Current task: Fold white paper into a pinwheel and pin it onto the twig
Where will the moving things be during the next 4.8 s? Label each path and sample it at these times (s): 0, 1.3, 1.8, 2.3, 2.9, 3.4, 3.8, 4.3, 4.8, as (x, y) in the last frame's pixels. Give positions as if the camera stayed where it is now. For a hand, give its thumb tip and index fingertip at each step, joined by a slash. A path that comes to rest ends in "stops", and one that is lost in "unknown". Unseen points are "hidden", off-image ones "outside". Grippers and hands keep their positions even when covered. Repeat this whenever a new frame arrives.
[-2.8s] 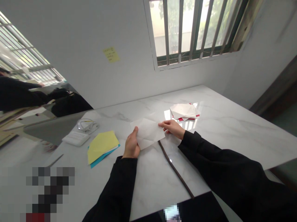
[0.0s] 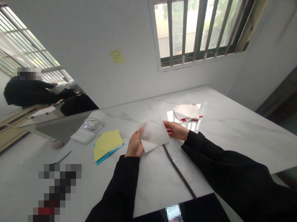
large creased white paper sheet: (155, 135) (105, 145) stops
small folded white paper: (187, 111) (184, 110) (183, 111) (165, 116) (163, 123) (162, 126) stops
left hand: (143, 128)/(145, 126) (151, 125)/(153, 122) (150, 125)/(153, 124) (157, 125)/(151, 117) (143, 120)/(153, 119) (160, 128)/(158, 123) (159, 128)/(158, 123) (161, 130)/(159, 125) (161, 130)/(159, 126)
right hand: (163, 122)/(162, 126) (182, 114)/(180, 113) (182, 110)/(180, 109) (171, 111)/(169, 111) (165, 123)/(163, 120) (162, 127)/(161, 123) stops

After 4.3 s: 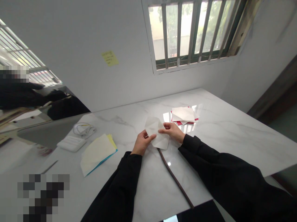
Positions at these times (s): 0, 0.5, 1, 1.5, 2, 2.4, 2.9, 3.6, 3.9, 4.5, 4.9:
small folded white paper: (157, 131) (157, 132) (158, 131) (163, 126) (162, 124) (162, 124) (158, 127) stops
left hand: (157, 135)/(155, 130) (157, 135)/(155, 130) (156, 133)/(154, 127) (158, 135)/(156, 133) (159, 135)/(156, 136) (157, 133)/(152, 127) (157, 132)/(154, 129) (154, 131)/(152, 129) (155, 131)/(151, 130) (153, 131)/(149, 126) (152, 129)/(149, 127)
right hand: (158, 131)/(158, 129) (158, 132)/(157, 130) (158, 131)/(157, 128) (163, 125)/(162, 122) (162, 125)/(162, 123) (161, 127)/(161, 124) (160, 125)/(159, 126) (160, 123)/(160, 127) (159, 128)/(159, 127) (161, 126)/(162, 126) (160, 125)/(161, 126)

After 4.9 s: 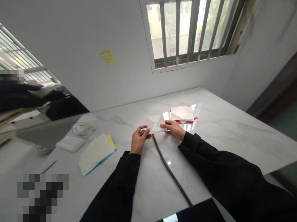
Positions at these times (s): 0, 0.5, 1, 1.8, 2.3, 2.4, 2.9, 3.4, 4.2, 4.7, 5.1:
left hand: (151, 129)/(148, 127) (154, 130)/(150, 125) (157, 137)/(153, 127) (153, 130)/(148, 123) (151, 129)/(146, 123) (149, 128)/(146, 125) (152, 129)/(150, 129) (152, 129)/(150, 130) (152, 129)/(146, 122) (153, 130)/(149, 129) (151, 128)/(151, 132)

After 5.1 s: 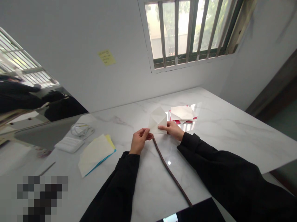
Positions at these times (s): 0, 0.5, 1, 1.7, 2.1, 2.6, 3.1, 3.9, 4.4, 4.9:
small folded white paper: (158, 120) (159, 120) (155, 124) (155, 128) (155, 130) (155, 130) (155, 132) (150, 132) (150, 131) (152, 125)
left hand: (151, 128)/(151, 132) (151, 129)/(151, 134) (153, 131)/(151, 133) (151, 130)/(150, 130) (154, 133)/(153, 129) (157, 135)/(156, 133) (157, 134)/(156, 134) (153, 131)/(153, 131) (149, 127)/(152, 130) (155, 134)/(153, 130)
right hand: (158, 127)/(159, 129) (158, 127)/(158, 128) (157, 132)/(156, 131) (158, 127)/(157, 129) (157, 128)/(157, 129) (157, 131)/(157, 132) (156, 133)/(158, 135) (158, 130)/(162, 134) (157, 128)/(163, 132) (159, 125)/(164, 129)

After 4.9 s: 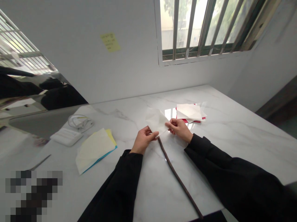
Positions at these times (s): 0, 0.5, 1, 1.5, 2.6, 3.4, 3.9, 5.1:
small folded white paper: (157, 121) (155, 126) (157, 128) (154, 126) (161, 135) (162, 135) (162, 137) (161, 140)
left hand: (161, 132)/(158, 127) (152, 125)/(147, 120) (152, 125)/(150, 121) (160, 130)/(158, 126) (163, 135)/(162, 129) (164, 136)/(162, 129) (159, 128)/(158, 127) (158, 128)/(158, 128)
right hand: (165, 123)/(170, 127) (162, 129)/(168, 132) (162, 129)/(168, 132) (161, 129)/(167, 132) (162, 131)/(165, 133) (162, 133)/(164, 134) (162, 137)/(163, 138) (162, 131)/(170, 138)

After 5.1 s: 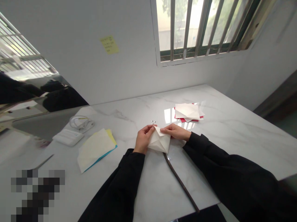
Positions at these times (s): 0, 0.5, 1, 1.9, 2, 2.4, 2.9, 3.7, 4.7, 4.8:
small folded white paper: (159, 139) (157, 137) (156, 133) (160, 127) (161, 127) (161, 127) (163, 122) (160, 121) (158, 124) (158, 125)
left hand: (157, 127)/(157, 127) (153, 124)/(153, 125) (148, 122)/(150, 122) (158, 128)/(156, 128) (159, 129)/(156, 126) (158, 128)/(150, 118) (159, 128)/(158, 125) (164, 132)/(160, 124) (160, 128)/(158, 126) (159, 127)/(158, 126)
right hand: (160, 130)/(168, 137) (163, 121)/(163, 132) (163, 123)/(166, 129) (161, 124)/(162, 127) (161, 125)/(161, 127) (161, 126)/(160, 125) (161, 124)/(162, 123) (163, 121)/(163, 122) (161, 128)/(159, 126) (161, 129)/(159, 127)

